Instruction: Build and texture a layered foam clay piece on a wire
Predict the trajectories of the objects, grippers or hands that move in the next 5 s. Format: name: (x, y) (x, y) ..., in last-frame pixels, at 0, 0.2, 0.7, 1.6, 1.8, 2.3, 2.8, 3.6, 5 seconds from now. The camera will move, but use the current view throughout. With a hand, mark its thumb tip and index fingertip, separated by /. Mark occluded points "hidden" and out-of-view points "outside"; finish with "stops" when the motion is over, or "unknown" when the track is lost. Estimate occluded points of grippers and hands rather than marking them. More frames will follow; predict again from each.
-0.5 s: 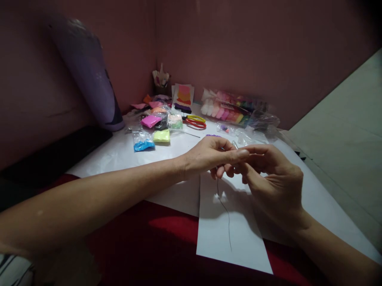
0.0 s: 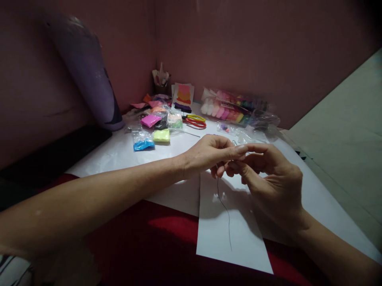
left hand: (262, 146)/(239, 162) (260, 142)/(242, 161) (264, 144)/(242, 162) (263, 147)/(240, 164) (264, 145)/(239, 164) (262, 148)/(240, 165) (260, 152)/(235, 167) stops
right hand: (232, 161)/(239, 151) (234, 158)/(238, 150) (235, 158)/(239, 152) (234, 158)/(237, 152) (232, 160)/(233, 149) (233, 160)/(236, 152) (231, 161)/(230, 155) stops

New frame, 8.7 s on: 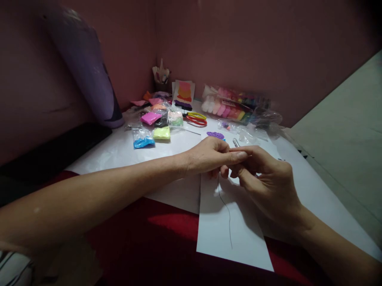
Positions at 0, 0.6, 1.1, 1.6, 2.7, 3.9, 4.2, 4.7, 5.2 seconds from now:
small pale pink foam clay piece: hidden hidden hidden hidden (237, 158) (240, 153) (242, 157) (242, 155) (243, 153)
left hand: (261, 156)/(234, 169) (260, 157)/(232, 168) (258, 158)/(232, 169) (242, 163)/(232, 170) (261, 149)/(238, 161) (261, 139)/(241, 160) (267, 145)/(238, 160) (267, 145)/(237, 161) (260, 137)/(244, 160)
right hand: (234, 164)/(228, 157) (233, 163)/(228, 157) (233, 164)/(228, 158) (234, 169)/(227, 160) (233, 160)/(236, 149) (234, 157)/(237, 147) stops

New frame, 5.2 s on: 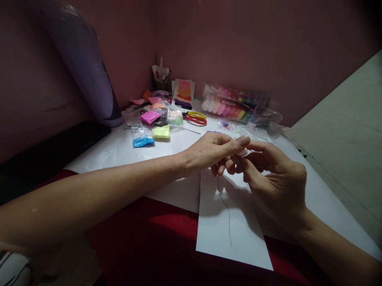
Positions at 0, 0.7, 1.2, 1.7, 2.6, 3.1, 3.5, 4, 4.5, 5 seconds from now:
left hand: (261, 136)/(244, 159) (261, 138)/(240, 165) (261, 140)/(239, 166) (261, 145)/(237, 168) (262, 147)/(235, 170) (261, 147)/(236, 170) (261, 144)/(237, 157) (265, 141)/(238, 157) (262, 134)/(244, 157) (268, 143)/(240, 158)
right hand: (235, 155)/(237, 146) (234, 156)/(235, 147) (235, 157)/(235, 150) (233, 159)/(233, 154) (235, 162)/(232, 159) (235, 160)/(231, 155) (235, 156)/(238, 151) (234, 157)/(239, 147) stops

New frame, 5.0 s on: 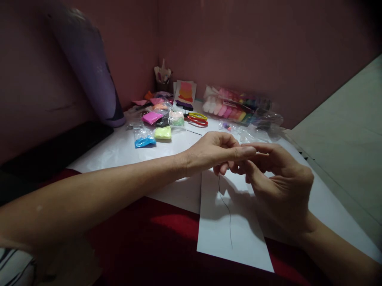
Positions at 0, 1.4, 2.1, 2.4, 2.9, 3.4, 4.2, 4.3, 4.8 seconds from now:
left hand: (270, 144)/(242, 160) (265, 137)/(247, 159) (266, 137)/(245, 160) (272, 141)/(244, 161) (265, 138)/(248, 161) stops

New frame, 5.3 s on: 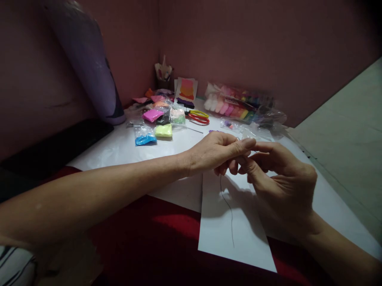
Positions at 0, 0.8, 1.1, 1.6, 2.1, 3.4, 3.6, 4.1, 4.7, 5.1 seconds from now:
left hand: (267, 137)/(245, 163) (266, 138)/(244, 164) (265, 137)/(245, 163) (266, 136)/(247, 161) (275, 145)/(243, 161) (266, 134)/(247, 164) (270, 138)/(245, 166) (268, 139)/(245, 170) (269, 144)/(241, 170) (270, 146)/(241, 169)

